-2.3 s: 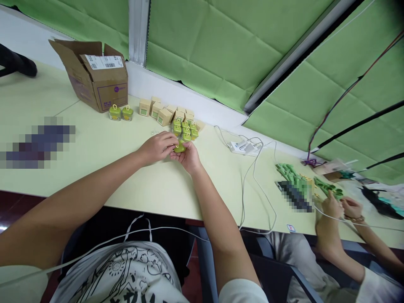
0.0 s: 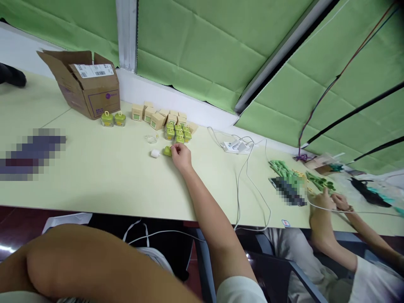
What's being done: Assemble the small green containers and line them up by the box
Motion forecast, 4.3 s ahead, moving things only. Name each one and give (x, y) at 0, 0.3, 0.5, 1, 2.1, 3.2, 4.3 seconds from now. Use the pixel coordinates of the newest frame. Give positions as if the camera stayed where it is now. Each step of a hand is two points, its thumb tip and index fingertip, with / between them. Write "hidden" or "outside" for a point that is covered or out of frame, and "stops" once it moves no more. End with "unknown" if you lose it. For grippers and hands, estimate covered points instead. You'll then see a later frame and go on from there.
green container lid with loop: (167, 151) (167, 151) (167, 151) (167, 151) (167, 151) (174, 145) (169, 147)
small white insert: (154, 153) (154, 153) (154, 153) (156, 151) (156, 148) (157, 136) (156, 138)

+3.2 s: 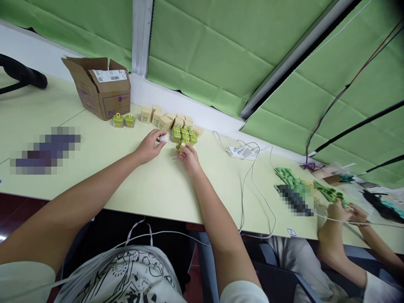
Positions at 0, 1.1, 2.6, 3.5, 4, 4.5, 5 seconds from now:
small white insert: (164, 138) (163, 140) (170, 146) (170, 146) (172, 146) (175, 148) (176, 152)
left hand: (165, 143)/(167, 135) (168, 144)/(166, 137) (175, 151)/(171, 143) (174, 152)/(173, 144) (175, 149)/(175, 143) (176, 149)/(177, 145) (175, 145)/(177, 143)

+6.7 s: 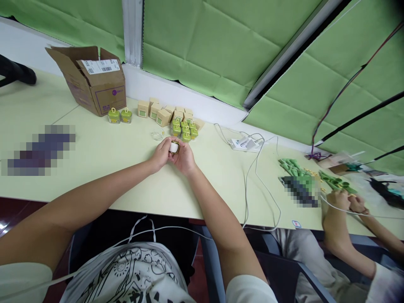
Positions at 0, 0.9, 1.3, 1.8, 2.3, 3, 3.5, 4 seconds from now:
green container lid with loop: (175, 144) (181, 141) (179, 141) (176, 142) (174, 141) (172, 143) (169, 146) (167, 149)
clear plastic container cup: (157, 136) (160, 138) (165, 141) (166, 143) (166, 145) (166, 146) (166, 148) hidden
left hand: (173, 137)/(177, 140) (164, 143)/(164, 134) (166, 149)/(169, 135) (168, 149)/(172, 137) (170, 149)/(174, 137) (172, 150)/(175, 138) (174, 152)/(177, 141) (173, 152)/(177, 150)
right hand: (176, 140)/(171, 140) (179, 138)/(181, 135) (176, 138)/(180, 136) (173, 140)/(178, 139) (171, 142)/(177, 141) (173, 140)/(176, 143) (167, 144)/(172, 145) (169, 144)/(170, 147)

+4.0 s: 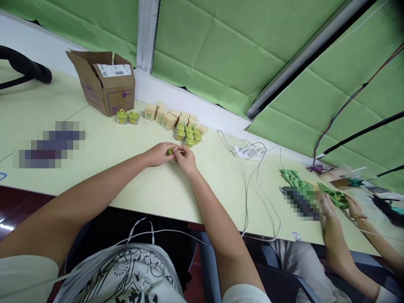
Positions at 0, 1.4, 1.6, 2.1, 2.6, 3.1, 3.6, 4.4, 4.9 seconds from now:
green container lid with loop: (170, 151) (171, 147) (171, 149) (171, 149) (157, 135) (150, 129) (143, 120) stops
clear plastic container cup: hidden (169, 152) (169, 153) (169, 153) (156, 140) hidden hidden (141, 124) (141, 124)
green container lid with loop: hidden (190, 139) (190, 139) (190, 139) (190, 139) (190, 139) (190, 139) (190, 141) (176, 148)
clear plastic container cup: hidden (189, 144) (189, 144) (189, 144) (189, 144) (189, 144) (189, 144) (189, 145) (172, 151)
left hand: (176, 155)/(180, 153) (172, 142)/(174, 141) (171, 144)/(175, 143) (171, 145)/(175, 144) (158, 129)/(161, 124) (158, 143)/(160, 140) (151, 136)/(152, 133) (171, 153)/(171, 149) (174, 155)/(175, 142)
right hand: (173, 147)/(173, 150) (178, 147)/(176, 149) (178, 147)/(176, 149) (177, 148)/(175, 150) (177, 148)/(175, 150) (177, 148)/(175, 151) (176, 149)/(174, 151) (186, 146)/(186, 141) (179, 148)/(175, 145)

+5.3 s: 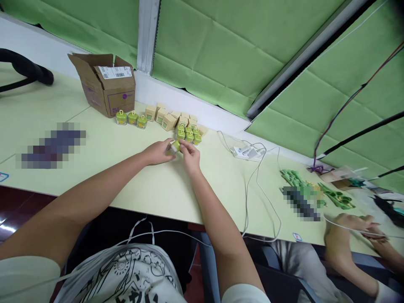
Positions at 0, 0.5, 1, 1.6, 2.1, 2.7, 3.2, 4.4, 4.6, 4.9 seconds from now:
green container lid with loop: (177, 145) (186, 144) (182, 143) (180, 147) hidden hidden hidden (184, 151) (183, 148) (186, 149)
small white insert: (174, 149) (181, 145) (176, 143) (175, 147) (176, 149) (177, 149) (177, 149) (179, 148) (175, 143) (172, 147)
clear plastic container cup: (170, 151) hidden hidden hidden hidden hidden (157, 140) hidden hidden hidden
left hand: (174, 157)/(175, 141) (170, 140)/(169, 130) (178, 146)/(177, 140) (178, 151)/(183, 143) (180, 153)/(184, 146) (181, 151)/(185, 147) (180, 150)/(186, 145) (180, 152)/(184, 144) (176, 147)/(178, 140) (171, 153)/(178, 142)
right hand: (181, 146)/(179, 142) (187, 143)/(189, 142) (181, 146)/(186, 140) (178, 147)/(179, 141) (178, 145)/(177, 143) (180, 144)/(179, 141) (179, 145)/(178, 142) (183, 145)/(181, 141) (186, 144)/(185, 142) (188, 144)/(188, 143)

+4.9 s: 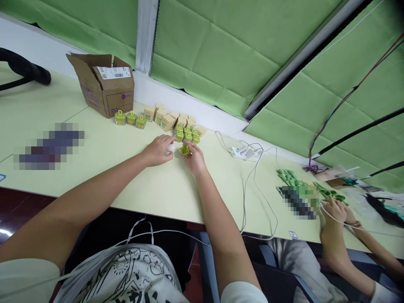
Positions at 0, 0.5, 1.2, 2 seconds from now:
left hand: (170, 153)/(176, 142) (168, 155)/(177, 146) (178, 151)/(181, 150) (177, 145)/(179, 145)

